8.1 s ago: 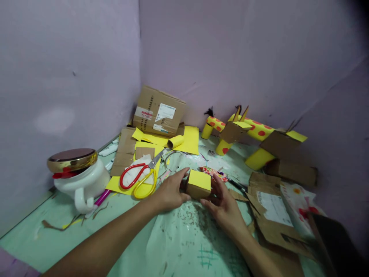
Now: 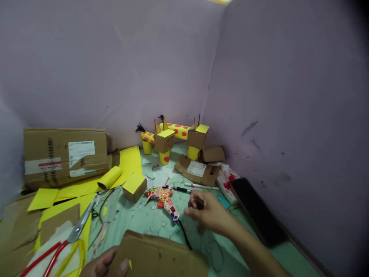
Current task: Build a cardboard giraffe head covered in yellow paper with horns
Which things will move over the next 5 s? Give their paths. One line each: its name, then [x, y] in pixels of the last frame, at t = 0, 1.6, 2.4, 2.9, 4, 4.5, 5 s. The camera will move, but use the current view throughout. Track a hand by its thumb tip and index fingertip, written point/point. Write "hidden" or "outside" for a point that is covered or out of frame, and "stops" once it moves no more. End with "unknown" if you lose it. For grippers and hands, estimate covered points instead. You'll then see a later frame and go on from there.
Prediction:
long plain cardboard strip: hidden hidden hidden [160, 255] [159, 259] [151, 263] outside
torn cardboard piece with white label: [197, 170] [206, 170] [206, 193] [204, 194] [88, 175] [16, 163] [16, 215]
small pointed cardboard scrap: [199, 202] [239, 188] [217, 201] [201, 211] hidden hidden hidden
right hand: [186, 213]/[195, 209] [224, 185]/[232, 194] [235, 214]/[225, 218] [184, 209]/[185, 212] unknown

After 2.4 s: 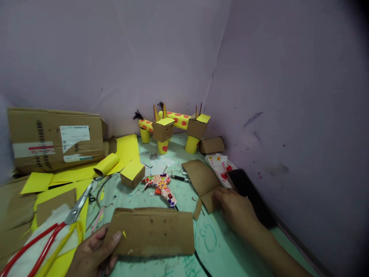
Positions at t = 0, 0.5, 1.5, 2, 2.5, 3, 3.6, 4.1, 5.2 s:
long plain cardboard strip: hidden [157, 237] [155, 240] [148, 244] [141, 269] [145, 260] [147, 259] [147, 257] [164, 258]
torn cardboard piece with white label: [203, 182] [202, 182] [82, 156] [12, 141] [5, 197] stops
colorful patterned glue gun: [160, 186] [160, 186] [160, 186] [160, 186] [160, 186] [159, 186] [182, 158] [182, 162] [182, 162]
small pointed cardboard scrap: [214, 189] [198, 197] hidden hidden hidden hidden hidden hidden [174, 218]
right hand: [229, 201]/[220, 205] [182, 196]/[182, 198] unknown

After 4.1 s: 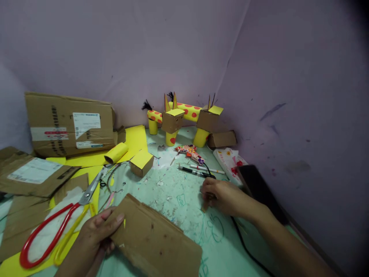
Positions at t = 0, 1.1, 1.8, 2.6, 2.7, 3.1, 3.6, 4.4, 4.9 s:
long plain cardboard strip: [157, 240] [173, 243] [186, 230] [185, 224] [181, 219] [183, 225] [187, 235] [186, 229] [188, 232]
small pointed cardboard scrap: hidden [183, 207] [187, 186] [186, 194] [182, 197] [157, 199] [152, 215] [152, 210] [155, 210]
small rectangular cardboard scrap: [206, 204] hidden [195, 197] [205, 219] [202, 220] hidden hidden [190, 222] [194, 225]
left hand: [128, 216]/[126, 210] [142, 198]/[143, 196] [104, 209]/[101, 209] [151, 207]/[145, 212] [149, 210]/[142, 214] [151, 214]/[145, 210] [150, 218]/[149, 212] [152, 216]/[146, 213] [152, 222]/[155, 208]
right hand: [214, 198]/[207, 202] [172, 218]/[171, 212] [190, 181]/[181, 181] [185, 190]/[188, 191] [179, 191]/[183, 195] [159, 196]/[152, 197] [156, 206]/[154, 208] [159, 197]/[157, 194] [159, 203]/[162, 204]

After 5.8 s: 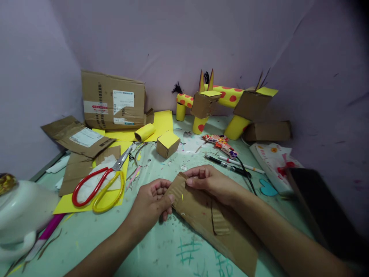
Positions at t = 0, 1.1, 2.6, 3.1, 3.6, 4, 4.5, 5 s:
long plain cardboard strip: [212, 225] [211, 215] [216, 222] [217, 222] [216, 223] [220, 225] stops
small pointed cardboard scrap: [176, 189] [174, 186] [179, 190] [180, 190] [180, 190] [181, 190] stops
small rectangular cardboard scrap: [220, 219] [205, 180] hidden hidden hidden hidden hidden hidden
left hand: [178, 195]/[174, 189] [176, 193]/[170, 187] [180, 199]/[178, 193] [178, 201]/[178, 194] [178, 202]/[178, 195] [180, 203]/[179, 196] [186, 200]/[181, 196] [185, 202]/[179, 199]
right hand: [183, 185]/[180, 180] [207, 171]/[206, 170] [185, 187]/[188, 180] [184, 188]/[187, 180] [184, 188]/[187, 181] [183, 194]/[186, 189] [184, 195]/[187, 190] [185, 202]/[188, 192]

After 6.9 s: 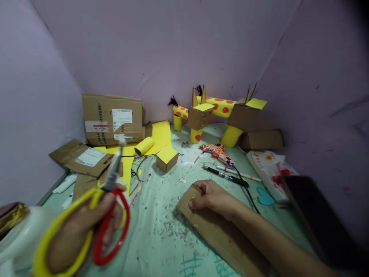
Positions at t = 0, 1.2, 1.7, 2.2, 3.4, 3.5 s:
long plain cardboard strip: [220, 232] [247, 235] [244, 234] [231, 219] hidden hidden
red and yellow handled scissors: hidden [161, 236] [162, 234] [157, 235] [157, 225] [156, 225]
small pointed cardboard scrap: [194, 196] [210, 205] [207, 204] [200, 182] [196, 193] [195, 192]
right hand: [191, 207]/[189, 200] [220, 227]/[213, 212] [217, 227]/[210, 214] [196, 189]/[196, 182] [188, 206]/[185, 184] [186, 204]/[185, 184]

